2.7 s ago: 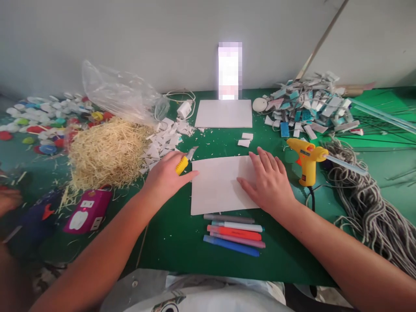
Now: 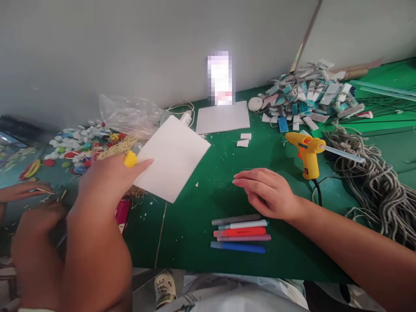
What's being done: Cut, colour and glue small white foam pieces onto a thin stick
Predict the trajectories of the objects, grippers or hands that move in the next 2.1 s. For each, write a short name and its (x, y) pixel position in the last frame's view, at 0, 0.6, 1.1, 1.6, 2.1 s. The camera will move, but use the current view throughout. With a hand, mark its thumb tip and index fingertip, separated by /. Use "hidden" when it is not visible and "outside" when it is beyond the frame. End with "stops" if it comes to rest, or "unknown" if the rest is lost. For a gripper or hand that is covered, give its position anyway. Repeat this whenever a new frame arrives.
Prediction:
yellow utility knife: (131, 159) (202, 149) (199, 140) (199, 135) (235, 146)
white foam sheet: (170, 159) (236, 181) stops
left hand: (152, 158)/(133, 166) (205, 158)/(209, 151) (203, 150)/(202, 136) (198, 147)/(195, 132) (234, 151)/(237, 139)
right hand: (251, 188)/(235, 187) (230, 205)/(224, 183) (228, 203)/(225, 181) (229, 199)/(228, 170) (227, 202)/(229, 170)

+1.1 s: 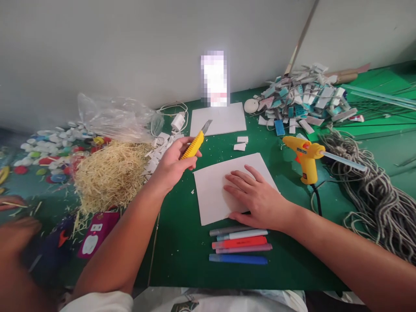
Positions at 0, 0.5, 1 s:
yellow utility knife: (194, 146) (195, 141) (233, 152)
left hand: (199, 156)/(197, 140) (193, 154)/(190, 138) (233, 158)/(236, 145)
right hand: (227, 212)/(223, 188) (228, 207)/(226, 176) (226, 210)/(227, 175)

